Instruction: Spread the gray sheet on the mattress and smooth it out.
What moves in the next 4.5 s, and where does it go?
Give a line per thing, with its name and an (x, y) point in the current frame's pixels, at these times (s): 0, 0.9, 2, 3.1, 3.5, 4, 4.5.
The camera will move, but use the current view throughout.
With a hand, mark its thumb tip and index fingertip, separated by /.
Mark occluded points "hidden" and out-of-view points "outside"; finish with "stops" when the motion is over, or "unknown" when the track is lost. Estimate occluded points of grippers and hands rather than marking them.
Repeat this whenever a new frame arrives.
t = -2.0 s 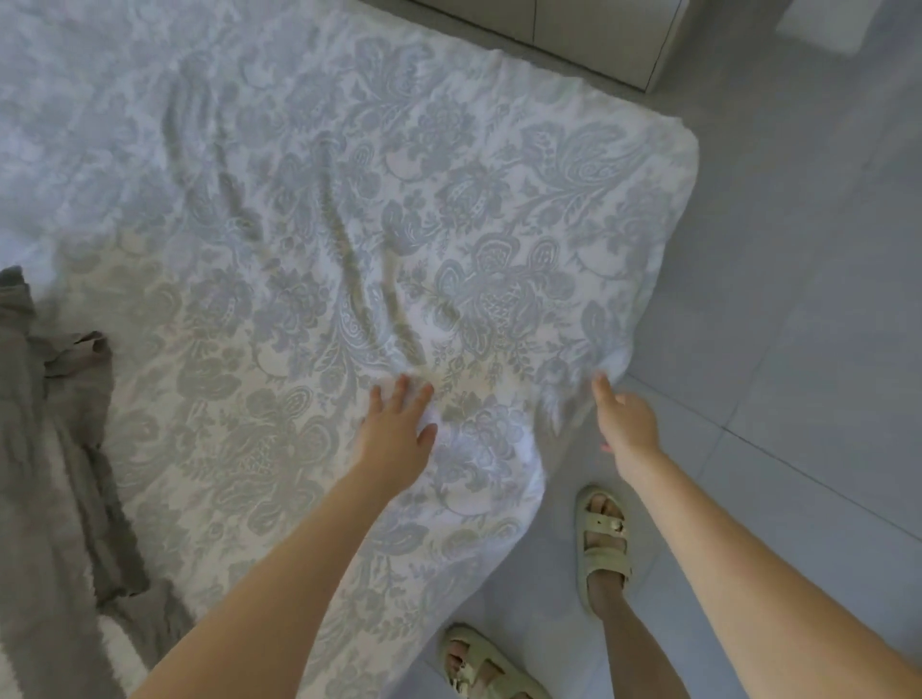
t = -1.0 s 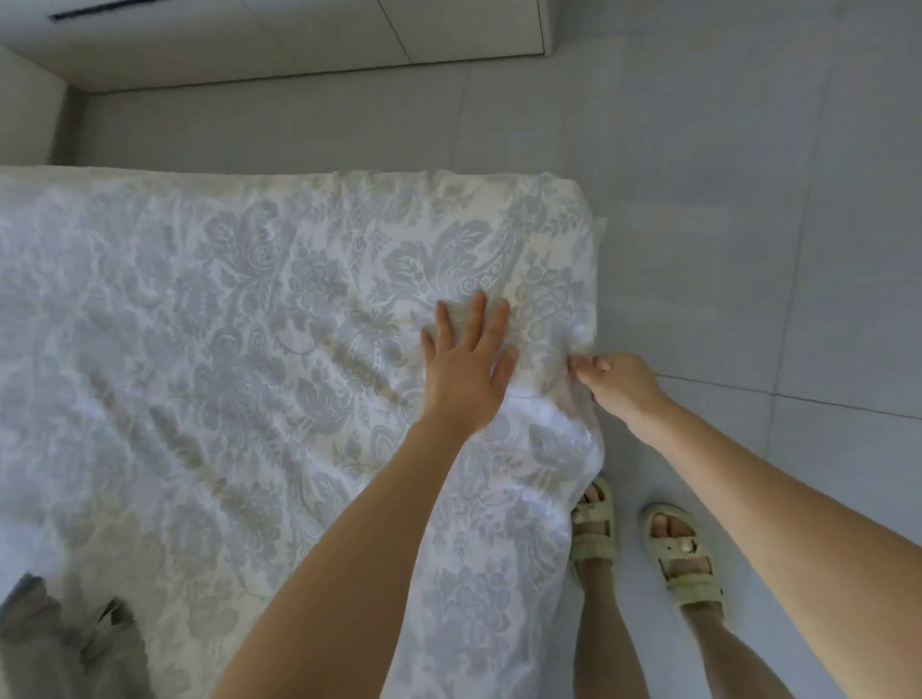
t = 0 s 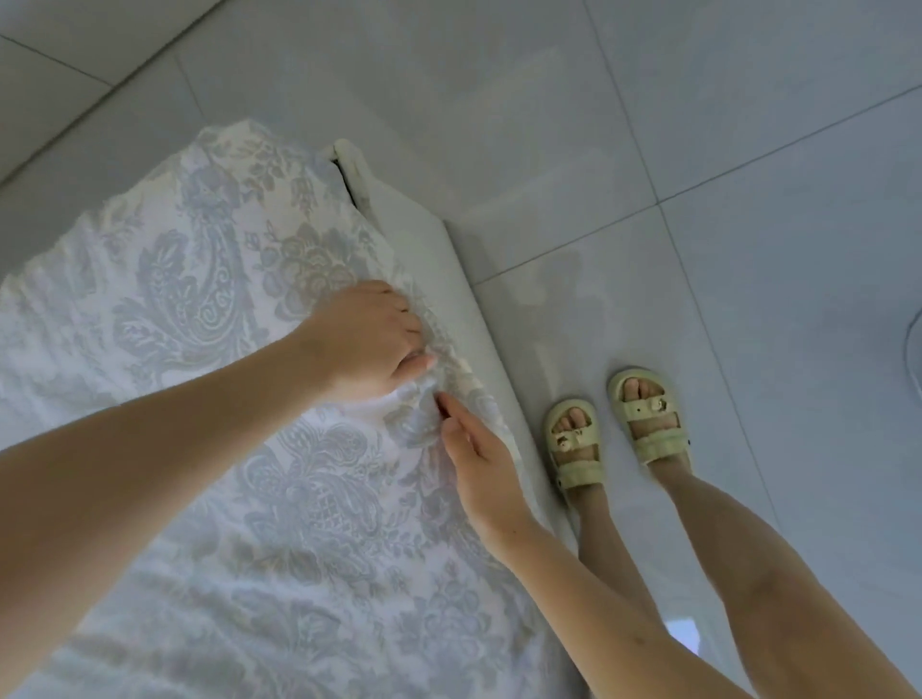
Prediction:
gray floral bed sheet: (274, 476) (304, 491) (361, 675) outside outside outside outside
left hand: (441, 351)/(416, 356) (461, 308)/(400, 321) (550, 573)/(466, 568) (604, 694)/outside outside/(558, 689) outside outside
right hand: (446, 422)/(437, 391) (478, 433)/(430, 482) (484, 575)/(435, 581) outside outside outside outside

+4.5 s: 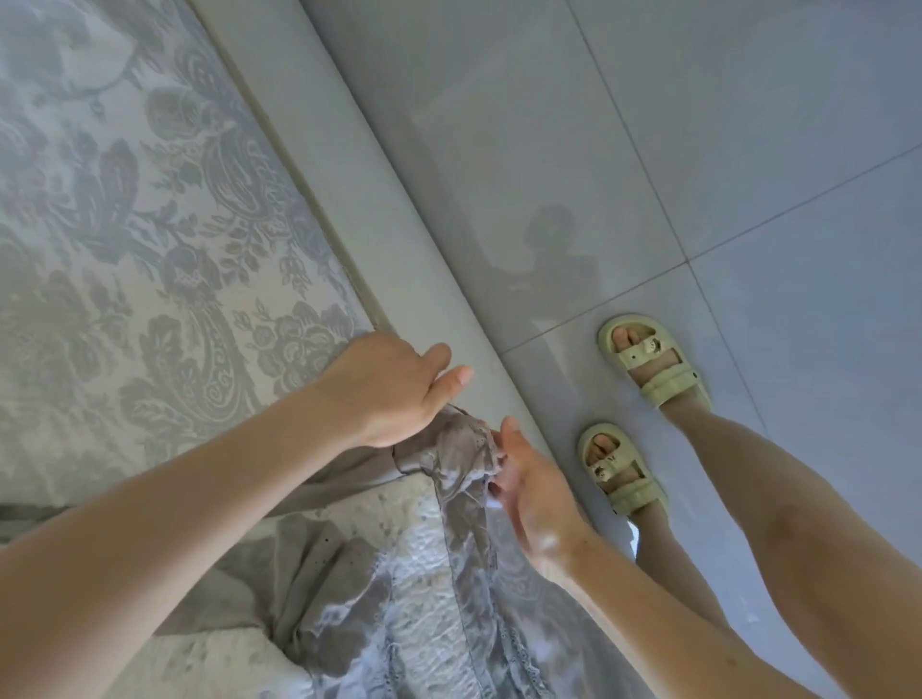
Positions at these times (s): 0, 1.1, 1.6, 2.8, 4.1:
gray floral bed sheet: (158, 288) (268, 365) (318, 410) outside outside
left hand: (471, 363)/(441, 364) (576, 529)/(537, 486) (546, 515)/(509, 504) (609, 614)/(580, 578) outside
right hand: (508, 415)/(445, 429) (550, 507)/(477, 532) (589, 587)/(535, 571) outside/(587, 685) outside

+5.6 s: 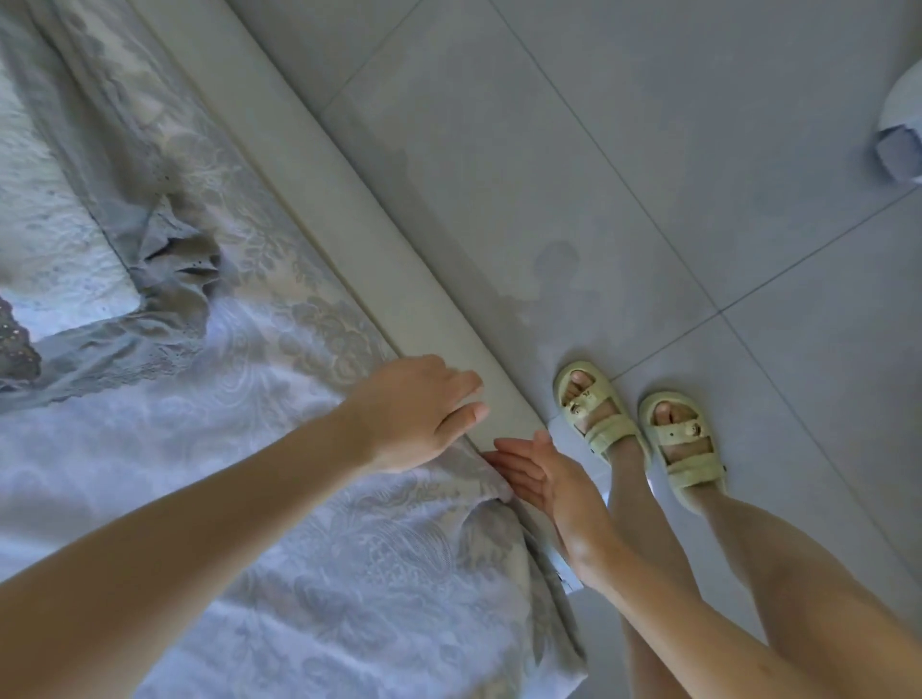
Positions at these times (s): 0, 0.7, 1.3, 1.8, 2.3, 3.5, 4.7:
gray floral bed sheet: (317, 548) (316, 647) (319, 662) (247, 562) outside outside outside
left hand: (488, 392)/(469, 394) (467, 471)/(425, 453) (433, 470)/(429, 439) (484, 480)/(468, 440) (370, 680)/(362, 661) outside outside
right hand: (534, 433)/(490, 450) (461, 487)/(400, 485) (526, 492)/(490, 555) (545, 509)/(512, 562) (541, 630)/(580, 674) (556, 697)/(571, 667) outside

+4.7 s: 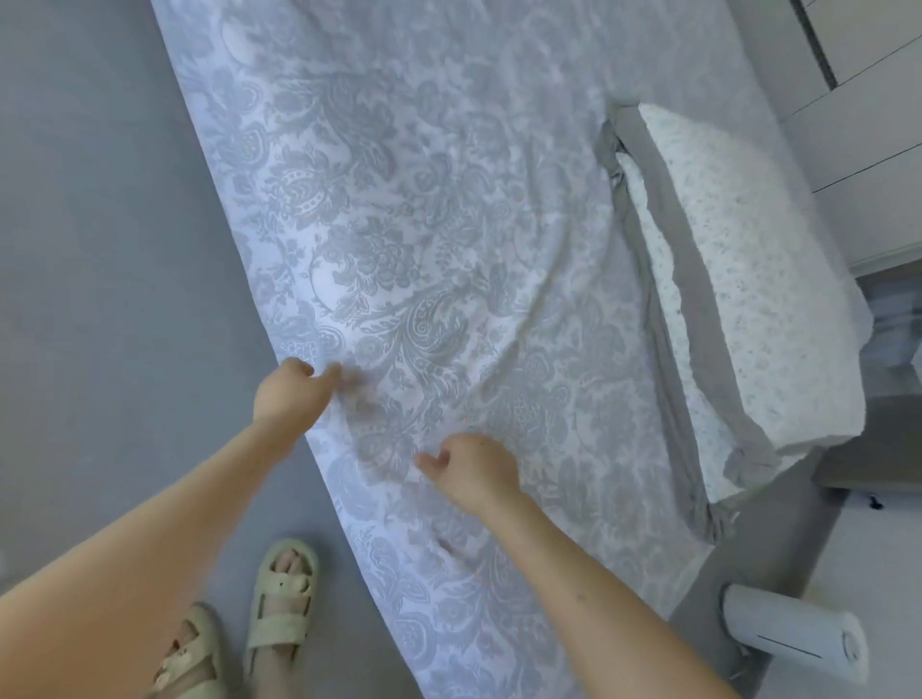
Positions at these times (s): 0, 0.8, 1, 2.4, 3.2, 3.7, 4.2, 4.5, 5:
gray floral bed sheet: (461, 274) (434, 71) (425, 81) outside outside outside outside outside outside
left hand: (337, 365)/(321, 373) (259, 188)/(250, 204) (267, 199)/(263, 215) outside outside outside outside outside outside
right hand: (415, 452)/(450, 479) (408, 291)/(394, 281) (364, 264)/(389, 251) outside outside outside outside outside outside

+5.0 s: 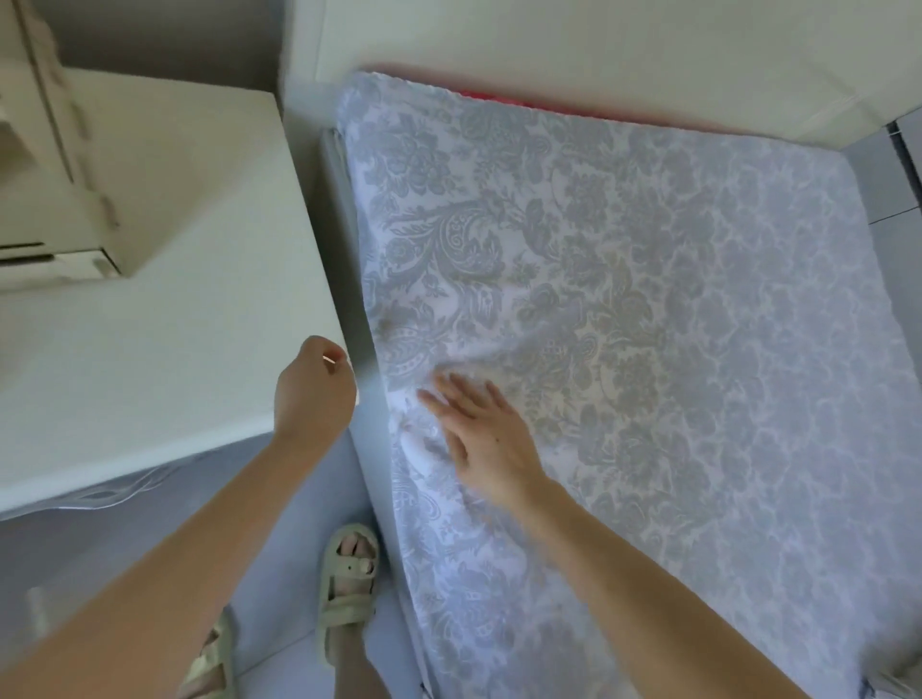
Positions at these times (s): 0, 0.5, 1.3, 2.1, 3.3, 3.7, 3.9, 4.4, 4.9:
gray floral bed sheet: (619, 375) (578, 334) (504, 317) (491, 320) (520, 362) (526, 461) (521, 478) (545, 468) (545, 501)
left hand: (333, 362)/(345, 359) (308, 352)/(328, 343) (367, 384)/(402, 379) (371, 369)/(393, 375) (392, 476)/(420, 475) (398, 546)/(408, 526) (417, 569)/(420, 554) (435, 503)/(462, 484) (414, 575)/(445, 553)
right hand: (446, 423)/(429, 385) (433, 395)/(453, 376) (367, 338)/(391, 326) (362, 355)/(399, 333) (389, 423)/(418, 415) (393, 477)/(422, 455) (402, 483)/(444, 452) (405, 491)/(436, 452) (398, 537)/(436, 500)

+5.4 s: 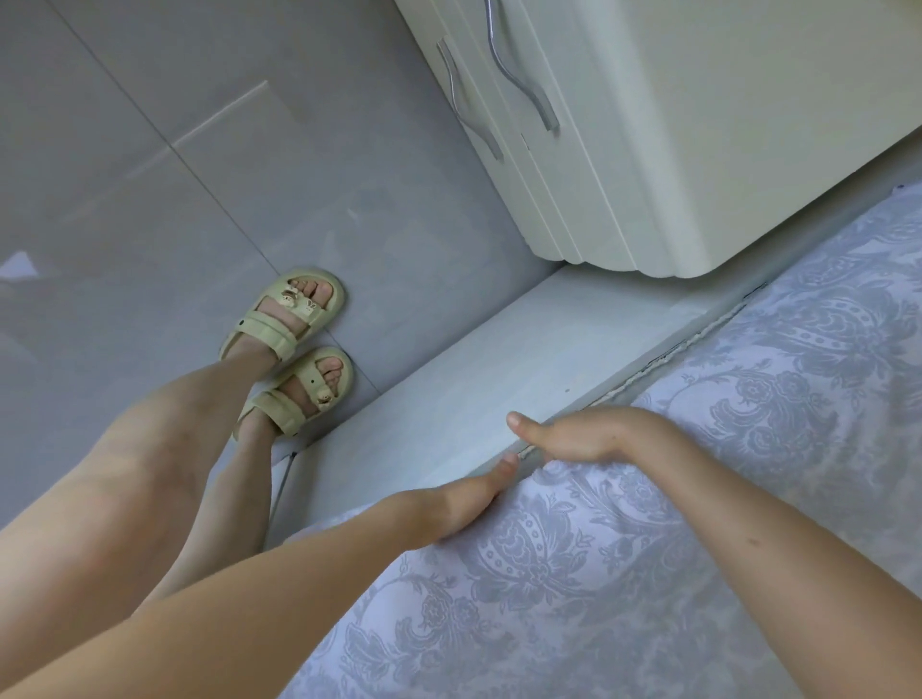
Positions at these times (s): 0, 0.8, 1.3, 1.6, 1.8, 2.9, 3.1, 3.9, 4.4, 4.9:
gray floral bed sheet: (648, 548) (634, 561) outside outside outside outside outside outside outside outside
left hand: (512, 446)/(520, 459) (418, 449)/(452, 494) (224, 534)/(251, 559) (256, 604)/(290, 623) (327, 616)/(355, 637) (117, 626)/(135, 659) (89, 665)/outside (147, 680)/outside outside outside
right hand: (504, 412)/(531, 446) (416, 450)/(442, 496) (312, 539)/(372, 540) (322, 587)/(377, 635) (330, 564)/(382, 587) (137, 646)/(212, 648) (137, 683)/(216, 660) (167, 648)/(244, 625) outside outside

